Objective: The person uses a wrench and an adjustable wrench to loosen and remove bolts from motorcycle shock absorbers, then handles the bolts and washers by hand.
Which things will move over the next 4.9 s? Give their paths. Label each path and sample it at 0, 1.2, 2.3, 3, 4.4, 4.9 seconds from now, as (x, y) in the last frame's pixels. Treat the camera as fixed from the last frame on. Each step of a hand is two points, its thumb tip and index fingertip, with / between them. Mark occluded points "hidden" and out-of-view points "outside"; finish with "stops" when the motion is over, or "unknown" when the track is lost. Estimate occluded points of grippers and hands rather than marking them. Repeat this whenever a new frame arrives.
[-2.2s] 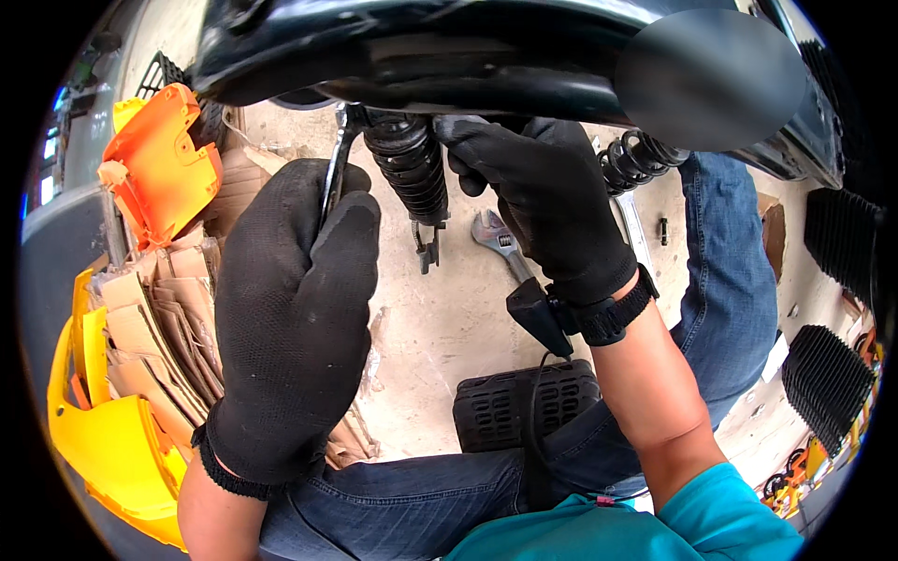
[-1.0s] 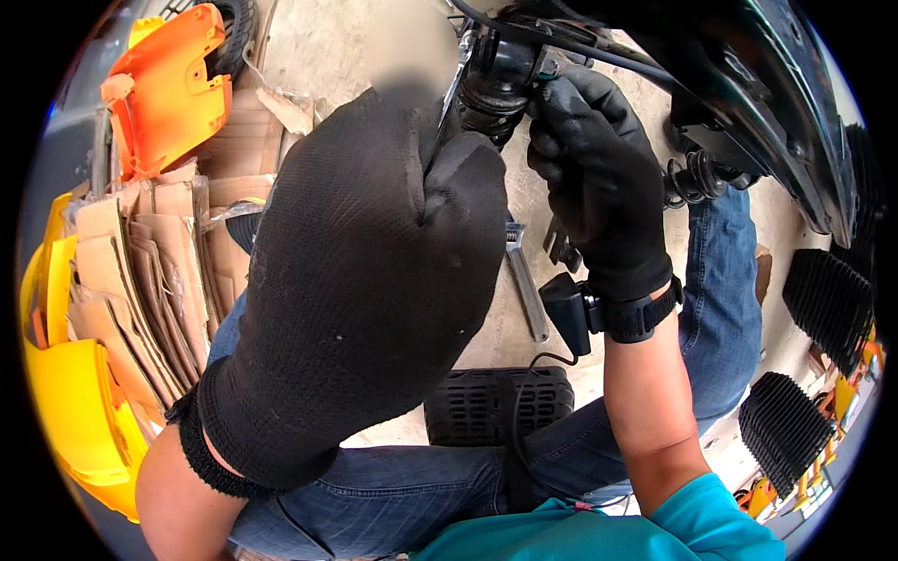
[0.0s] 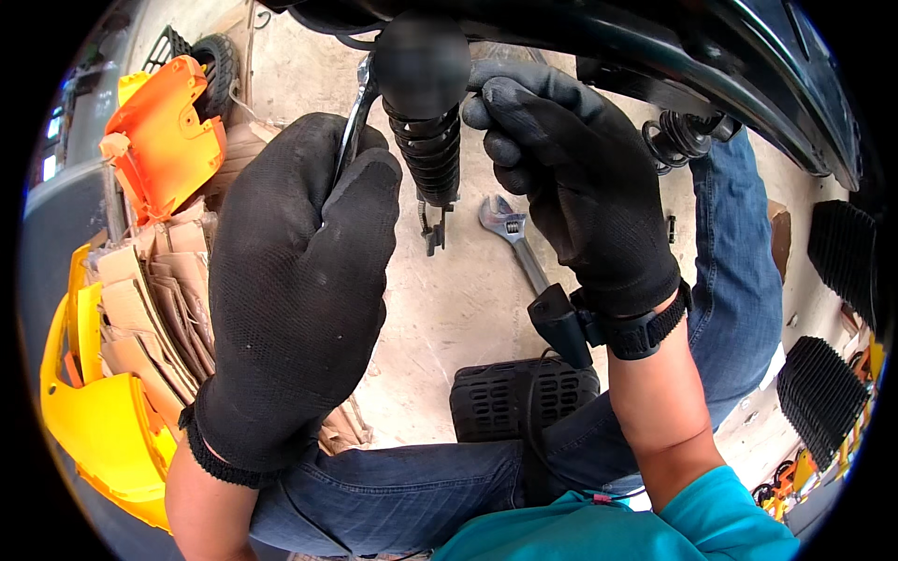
silver shock absorber nut: hidden (467, 68) (462, 58) (467, 49) hidden hidden
left hand: (355, 202)/(388, 153) (366, 202)/(391, 157) (376, 184)/(392, 140) (358, 199)/(391, 142) (364, 196)/(388, 143) (368, 201)/(389, 145)
right hand: (513, 102)/(475, 84) (476, 114)/(485, 96) (472, 97)/(482, 65) (477, 100)/(479, 76) (512, 111)/(490, 75) (481, 112)/(469, 48)

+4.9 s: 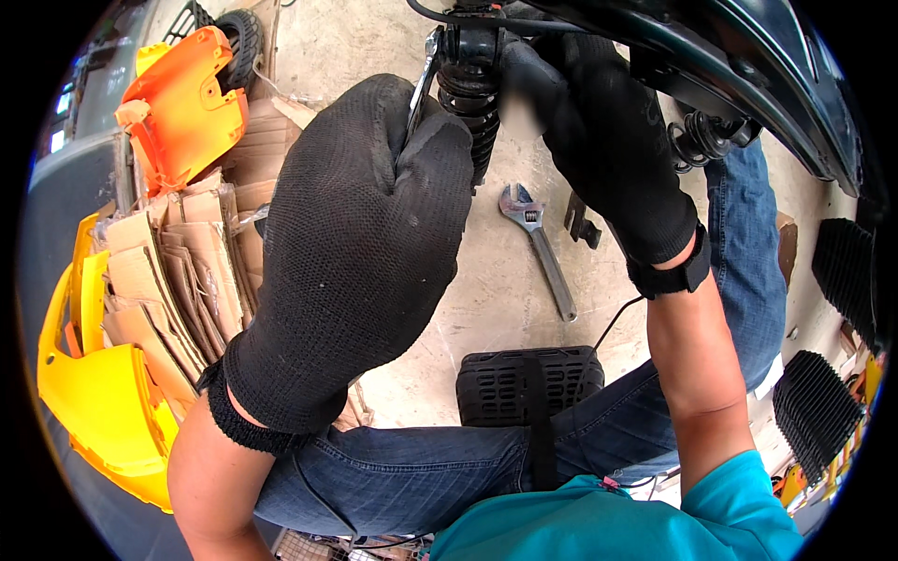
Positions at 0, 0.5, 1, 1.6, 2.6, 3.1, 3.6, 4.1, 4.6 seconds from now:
right hand: (526, 98)/(518, 38) (560, 104)/(524, 34) (546, 102)/(508, 35) (511, 76)/(502, 94) (515, 75)/(514, 57) (512, 77)/(517, 57) (522, 84)/(521, 54) (512, 84)/(531, 57) (526, 83)/(527, 39)

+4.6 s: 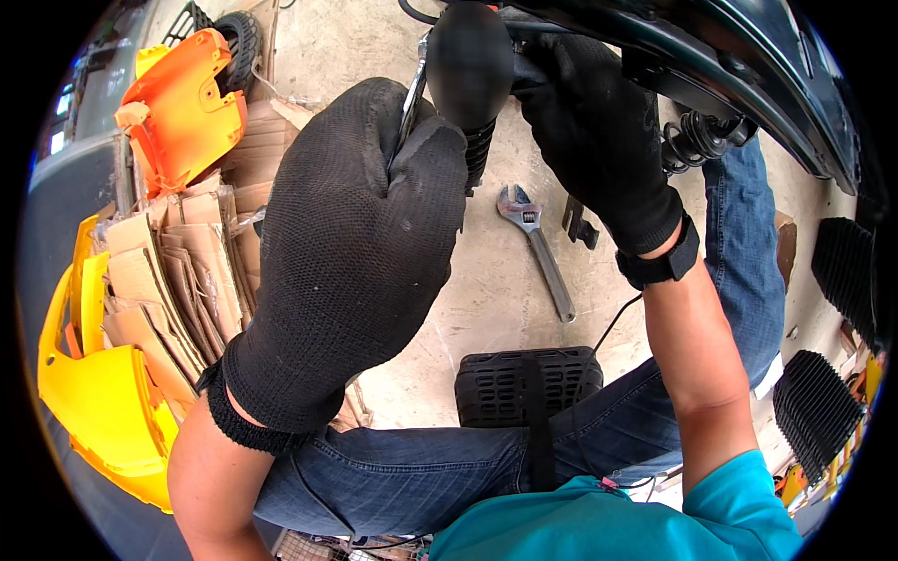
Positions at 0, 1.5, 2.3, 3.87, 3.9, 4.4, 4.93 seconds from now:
small silver combination wrench: (411, 104) (423, 81) hidden hidden hidden hidden hidden
adjustable wrench with dark handle: (542, 252) (540, 243) (524, 255) (621, 387) (621, 384) (629, 387) (607, 410)
left hand: (411, 172)/(437, 125) (421, 145)/(456, 119) (439, 134)/(446, 125) (457, 123)/(458, 113) (456, 123)/(457, 113) (457, 124)/(461, 114) (461, 131)/(463, 120)
right hand: (521, 84)/(522, 40) (544, 282)/(558, 268) (511, 272)/(515, 287) (626, 490)/(594, 439) (624, 487)/(593, 439) (598, 507)/(571, 493) (573, 523)/(504, 527)

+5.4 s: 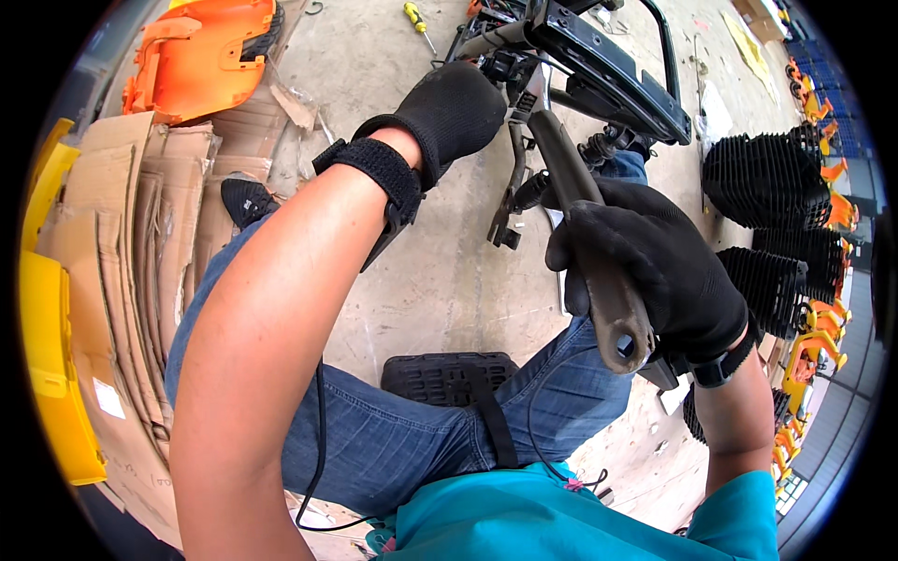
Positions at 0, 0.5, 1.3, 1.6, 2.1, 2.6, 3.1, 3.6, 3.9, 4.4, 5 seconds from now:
small silver combination wrench: hidden hidden hidden hidden hidden hidden (428, 67) (385, 103) (416, 120) (448, 131) (499, 98)
adjustable wrench with dark handle: (575, 189) (530, 198) (509, 197) (510, 197) (508, 200) (518, 211) (506, 273) (534, 251) (524, 242) (483, 285) (440, 268)
left hand: (464, 122)/(468, 110) (471, 115)/(468, 113) (479, 121)/(473, 115) (479, 114)/(467, 115) (477, 113)/(469, 116) (463, 114)/(464, 112) (417, 106)/(428, 102) (381, 148)/(381, 137) (416, 155)/(404, 172) (441, 153)/(436, 160) (498, 130)/(486, 135)
right hand: (575, 289)/(561, 210) (519, 245)/(517, 250) (488, 238)/(494, 239) (485, 241)/(496, 237) (484, 248)/(490, 229) (503, 258)/(501, 241) (502, 296)/(492, 287) (511, 320)/(509, 277) (493, 301)/(498, 264) (471, 309)/(471, 303) (431, 302)/(450, 286)

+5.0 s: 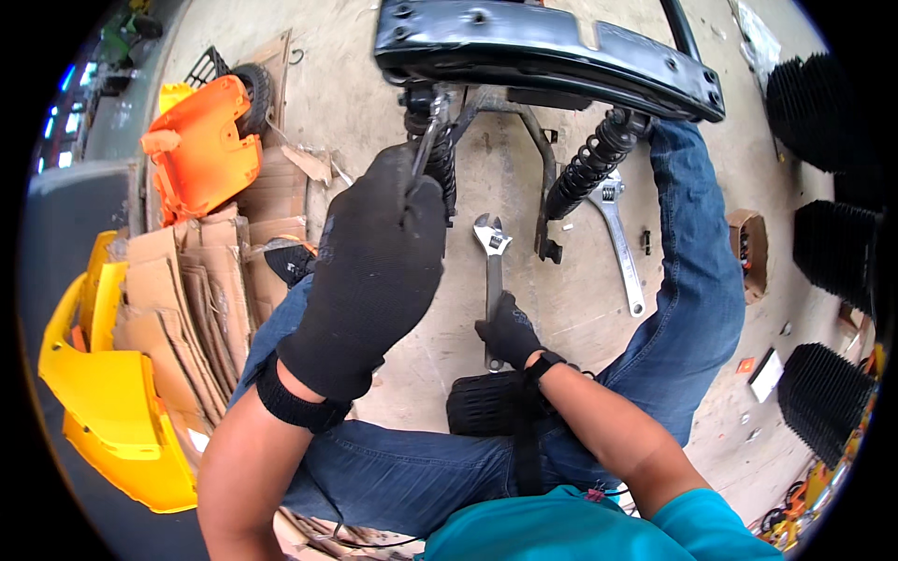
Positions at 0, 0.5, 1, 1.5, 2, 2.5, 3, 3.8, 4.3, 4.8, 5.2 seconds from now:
small silver combination wrench: (425, 146) (459, 124) (455, 117) (450, 192) (427, 234) (455, 280) (503, 303) (536, 318) (543, 297) stops
black bolt with washer and nut: (647, 241) (647, 241) (647, 241) (647, 241) (647, 241) (647, 241) (647, 241) (647, 241) (645, 235) (643, 230) (591, 260)
left hand: (431, 192)/(428, 196) (410, 179)/(404, 187) (409, 174)/(414, 164) (401, 232)/(408, 218) (401, 268)/(404, 254) (441, 301)/(439, 286) (491, 353)/(475, 328) (489, 250)/(466, 238) (520, 283)/(515, 283) (526, 291)/(518, 293) (538, 268)/(531, 261)
right hand: (483, 327)/(505, 304) (513, 315)/(519, 303) (514, 313)/(520, 301) (510, 314)/(518, 304) (491, 298)/(501, 300) (492, 258)/(463, 262) (489, 286)/(477, 297) (531, 290)/(535, 291) (622, 230)/(634, 232) (637, 235)/(641, 237) (600, 254)/(601, 251)

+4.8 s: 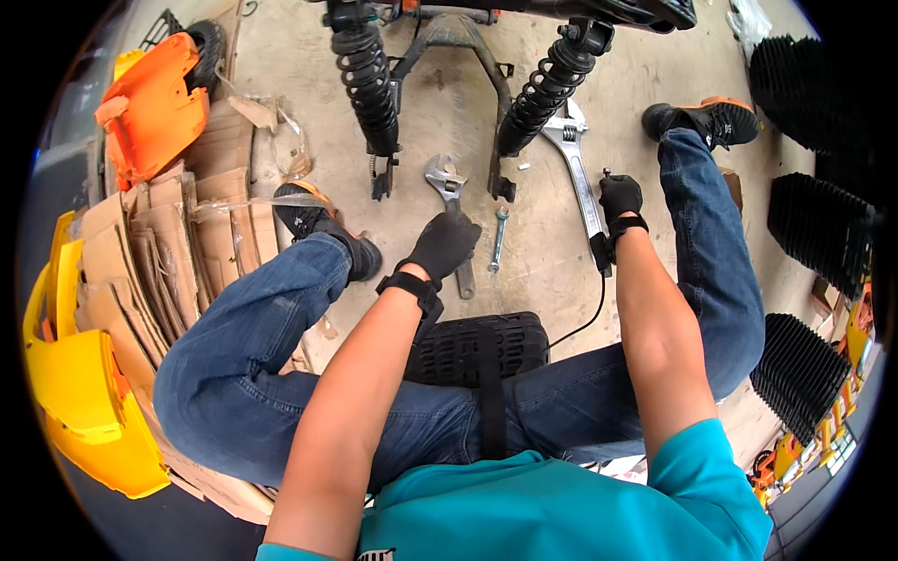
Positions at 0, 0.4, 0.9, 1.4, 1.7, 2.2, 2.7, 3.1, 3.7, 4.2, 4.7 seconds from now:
black bolt with washer and nut: (608, 175) (544, 195) (418, 306) (445, 261) (429, 255) (433, 251) (431, 248) (435, 237) (432, 241) (434, 244) (448, 254)
left hand: (479, 233)/(471, 236) (488, 204)/(481, 197) (443, 285)/(448, 243) (432, 280)/(441, 253) (427, 280)/(438, 250) (414, 262)/(425, 247) (406, 250)/(419, 236) (406, 253)/(418, 222) (421, 274)/(428, 230) (418, 262)/(420, 235) (412, 264)/(421, 251)
right hand: (602, 181)/(606, 184) (557, 191)/(559, 188) (462, 282)/(467, 267) (473, 287)/(465, 265) (470, 262)/(457, 253) (465, 249)/(444, 248) (464, 254)/(445, 243) (479, 222)/(460, 232) (482, 214)/(457, 233) (464, 234)/(445, 228) (453, 266)/(451, 247)

